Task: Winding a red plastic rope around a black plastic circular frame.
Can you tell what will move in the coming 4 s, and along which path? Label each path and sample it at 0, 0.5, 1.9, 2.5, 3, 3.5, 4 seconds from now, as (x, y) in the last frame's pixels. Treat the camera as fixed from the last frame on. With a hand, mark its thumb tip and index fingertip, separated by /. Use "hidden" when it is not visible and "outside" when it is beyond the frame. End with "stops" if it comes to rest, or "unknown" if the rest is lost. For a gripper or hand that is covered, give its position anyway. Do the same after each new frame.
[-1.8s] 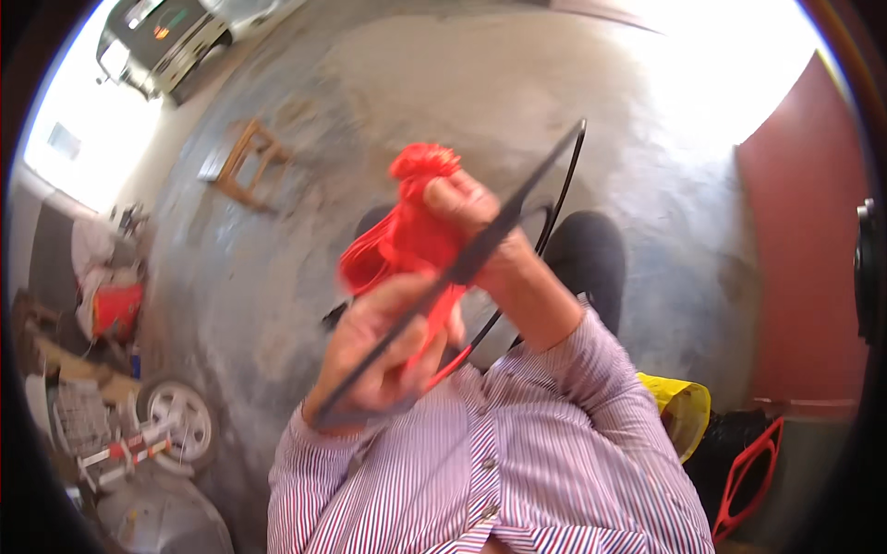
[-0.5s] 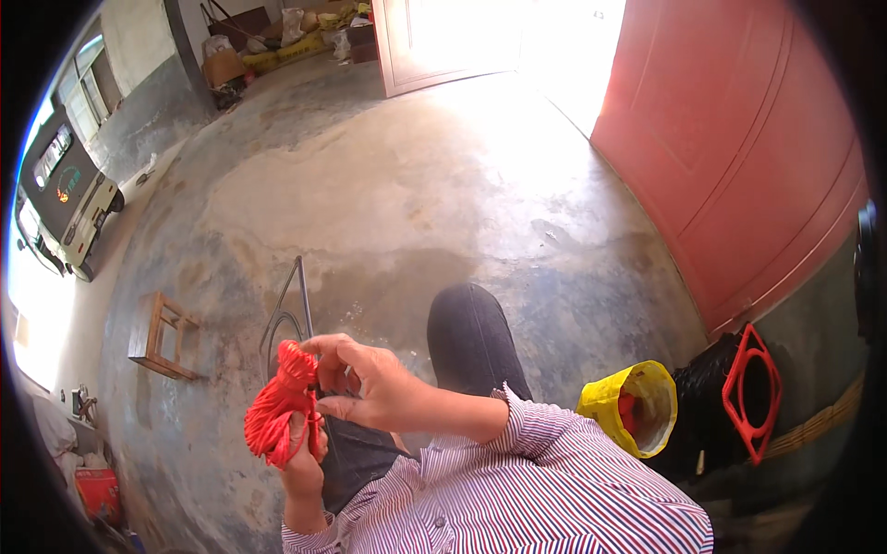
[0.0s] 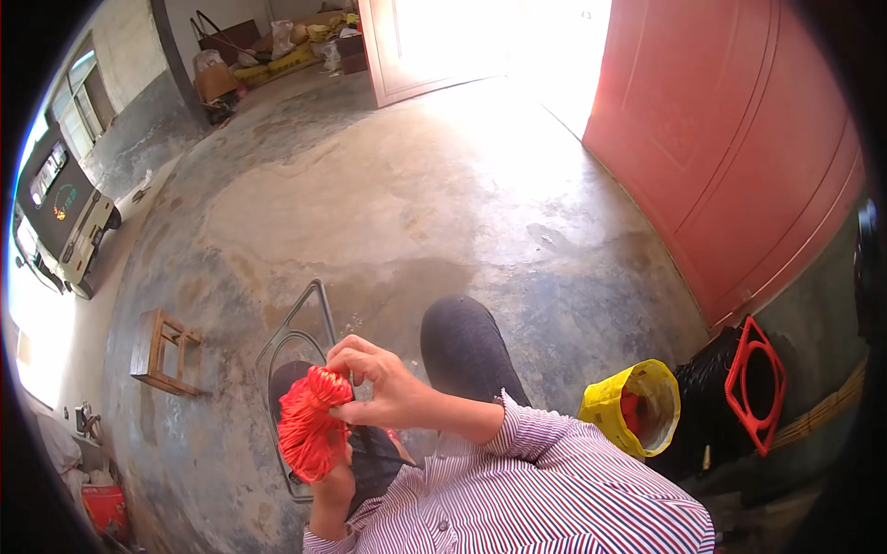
bundle of red plastic rope: (313, 422) (409, 384) (435, 413) (438, 398) (436, 381) (439, 388) (445, 381)
left hand: (334, 427)/(339, 423) (360, 424)/(362, 407) (382, 423)/(400, 424) (380, 423)/(397, 422) (381, 424)/(403, 417) (380, 420)/(403, 412) (381, 413)/(389, 425)
right hand: (339, 406)/(326, 372) (404, 339)/(388, 339) (421, 396)/(412, 388) (433, 370)/(420, 367) (451, 349)/(433, 344) (448, 353)/(433, 352) (458, 350)/(448, 345)

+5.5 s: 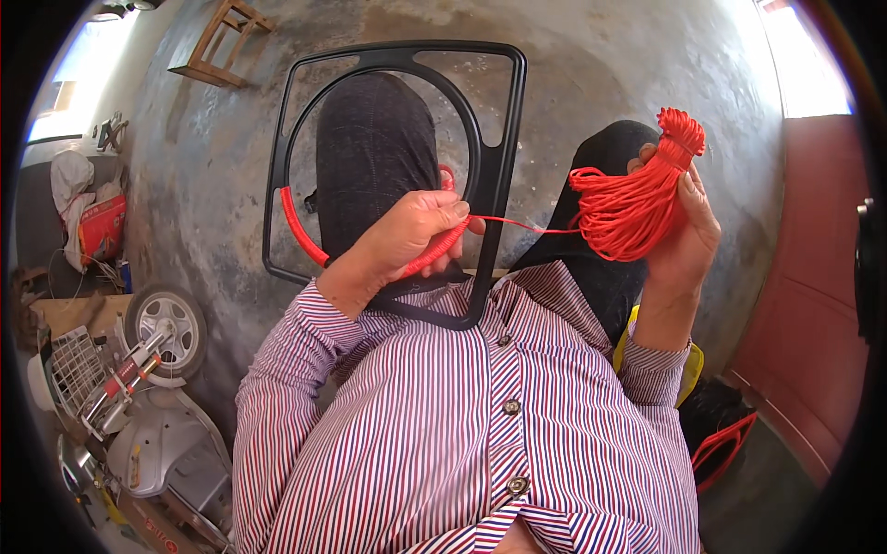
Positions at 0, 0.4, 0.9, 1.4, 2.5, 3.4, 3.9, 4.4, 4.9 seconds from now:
bundle of red plastic rope: (640, 197) (602, 232) (528, 295) (536, 283) (514, 279) (474, 278) (466, 301) (509, 293) (502, 297)
left hand: (461, 204)/(473, 228) (464, 201)/(472, 227) (455, 204)/(473, 221) (451, 201)/(467, 215) (480, 207)/(481, 222) (487, 213)/(500, 217) (479, 219)/(481, 223) (482, 237)/(503, 233) (474, 236)/(494, 212)
right hand: (688, 178)/(665, 136) (642, 205)/(603, 158) (523, 290)/(503, 262) (540, 265)/(517, 242) (532, 291)/(505, 255) (474, 281)/(471, 260) (460, 298)/(447, 279) (521, 237)/(494, 237) (485, 252)/(477, 245)

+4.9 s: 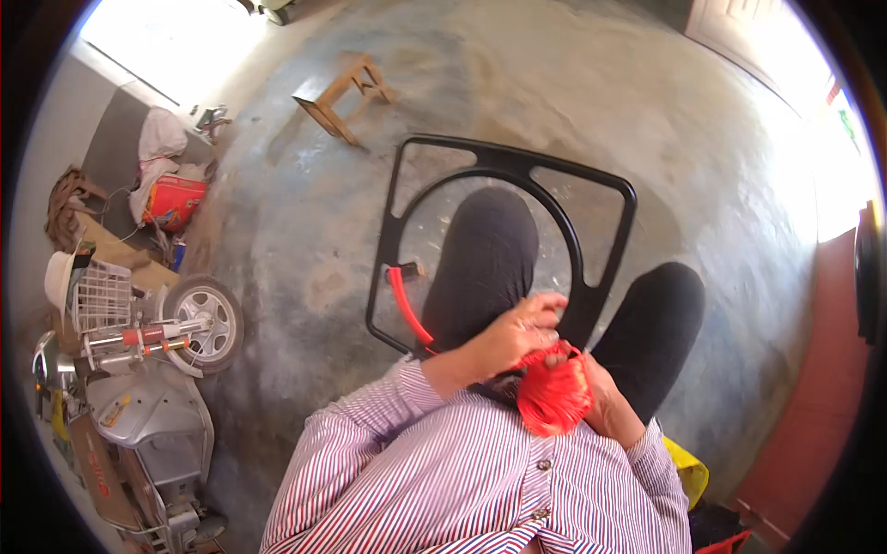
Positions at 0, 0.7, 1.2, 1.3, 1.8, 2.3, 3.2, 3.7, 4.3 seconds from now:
bundle of red plastic rope: (556, 391) (738, 326) (692, 299) (663, 302) (708, 275) (726, 314) (612, 286) (519, 199) (668, 324)
black plastic frame with circular ring: (492, 266) (490, 273) (534, 267) (570, 251) (630, 236) (663, 301) (551, 292) (528, 259) (506, 261)
left hand: (550, 337)/(567, 322) (546, 319)/(547, 328) (536, 300)/(545, 315) (545, 297)/(552, 315) (592, 309)/(591, 318) (572, 354)/(568, 369) (474, 341)/(486, 360) (441, 292)/(468, 334) (421, 277)/(466, 311)
right hand: (552, 352)/(546, 346) (767, 287)/(756, 281) (725, 285)/(712, 259) (704, 284)/(684, 239) (738, 260)/(718, 219) (786, 293)/(754, 185) (615, 197)/(589, 197) (560, 248)/(554, 232) (749, 265)/(702, 270)

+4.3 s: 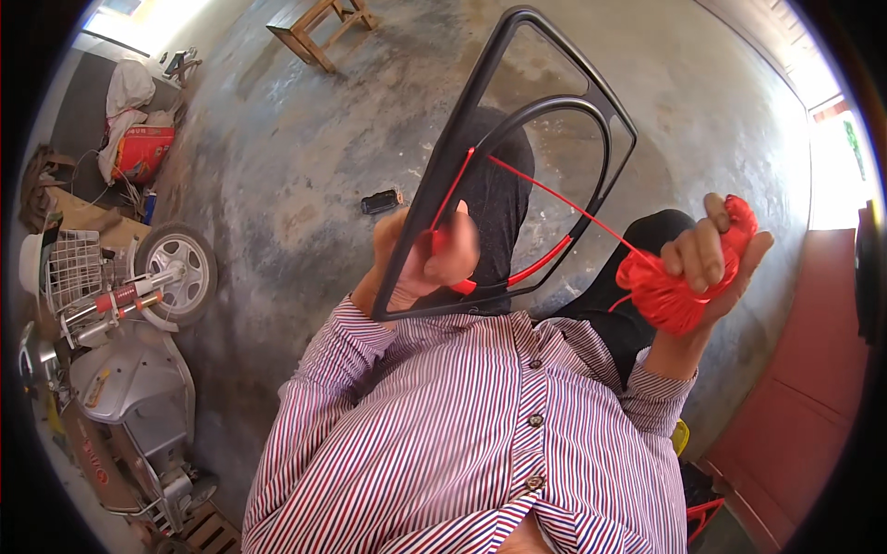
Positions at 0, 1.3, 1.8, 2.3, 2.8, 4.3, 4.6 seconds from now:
bundle of red plastic rope: (682, 277) (653, 252) (584, 221) (547, 235) (562, 209) (549, 242) (540, 249)
black plastic frame with circular ring: (510, 187) (536, 210) (549, 222) (570, 233) (557, 225) (550, 221) (556, 225)
left hand: (409, 201)/(460, 243) (479, 190)/(485, 190) (514, 220)/(532, 193) (516, 260)/(548, 201) (495, 235)/(504, 217) (489, 220)/(488, 205) (494, 226)/(497, 208)
right hand: (767, 233)/(724, 227) (700, 226)/(686, 211) (582, 169)/(580, 139) (579, 162)/(540, 156) (613, 185)/(583, 172) (534, 214)/(528, 208) (516, 227)/(511, 225)

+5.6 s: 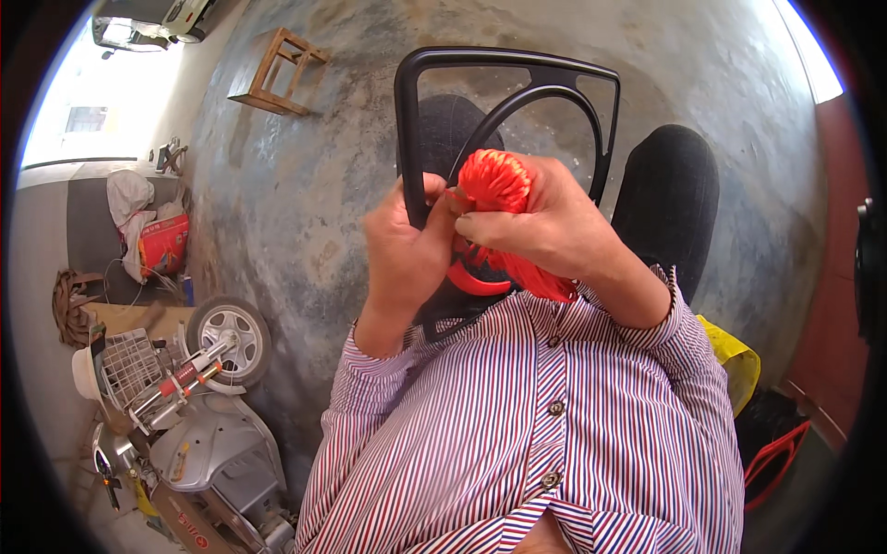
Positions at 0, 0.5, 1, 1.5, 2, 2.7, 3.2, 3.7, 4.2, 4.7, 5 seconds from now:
bundle of red plastic rope: (502, 208) (511, 199) (487, 196) (491, 176) (621, 191) (530, 188) (511, 193) (515, 157) (596, 235) (583, 178) (544, 188)
black plastic frame with circular ring: (510, 188) (501, 189) (521, 191) (534, 199) (514, 190) (523, 188) (537, 193) (537, 195) (520, 189) (507, 187) (530, 188)
left hand: (453, 191)/(449, 189) (428, 186)/(437, 180) (463, 192)/(448, 125) (463, 221)/(476, 182) (442, 198)/(453, 190) (460, 208)/(458, 183) (487, 238)/(487, 183) (480, 227)/(477, 201) (461, 204)/(455, 178) (452, 203)/(453, 187) (476, 196)/(477, 153)
right hand: (469, 217)/(462, 206) (527, 189)/(506, 128) (532, 134)/(507, 149) (509, 103)/(482, 108) (705, 147)/(653, 153) (548, 178)/(534, 125) (551, 144)/(528, 155) (571, 132)/(551, 125) (661, 213)/(577, 193) (613, 139)/(577, 129) (540, 149)/(533, 120)

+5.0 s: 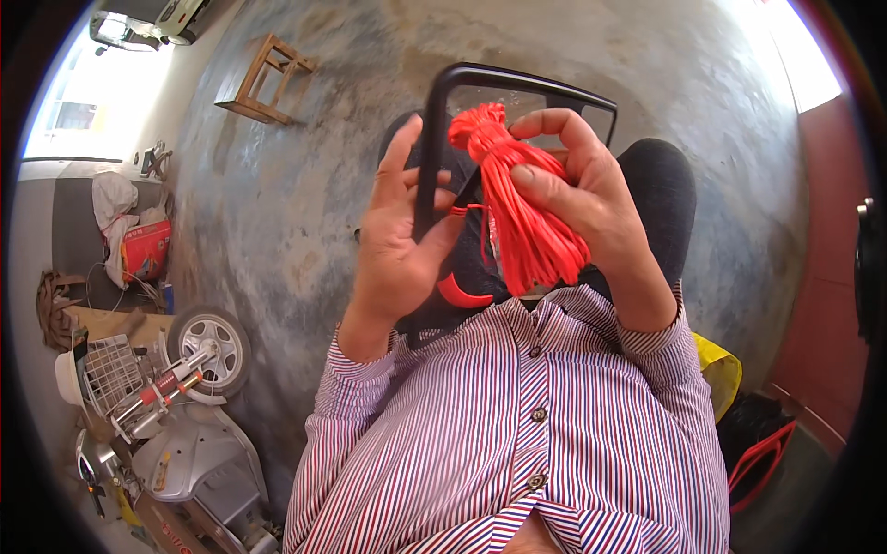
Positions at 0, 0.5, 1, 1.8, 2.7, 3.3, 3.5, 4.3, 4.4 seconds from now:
bundle of red plastic rope: (521, 201) (506, 212) (525, 191) (603, 189) (503, 214) (543, 224) (538, 229) (541, 229) (547, 224)
black plastic frame with circular ring: (507, 201) (526, 209) (506, 205) (505, 200) (529, 215) (511, 201) stops
left hand: (455, 209)/(456, 167) (470, 264)/(477, 203) (449, 228)/(446, 210) (446, 211)/(449, 195) (475, 268)/(476, 205) (450, 231)/(456, 203) (450, 227)/(451, 179) (448, 218)/(445, 197) (442, 214)/(440, 193)
right hand: (518, 164)/(512, 135) (529, 153)/(497, 154) (576, 174)/(536, 153) (628, 137)/(590, 130) (512, 138)/(478, 153) (598, 260)/(550, 208) (584, 252)/(531, 204) (579, 196)/(533, 183) (590, 179)/(546, 172)

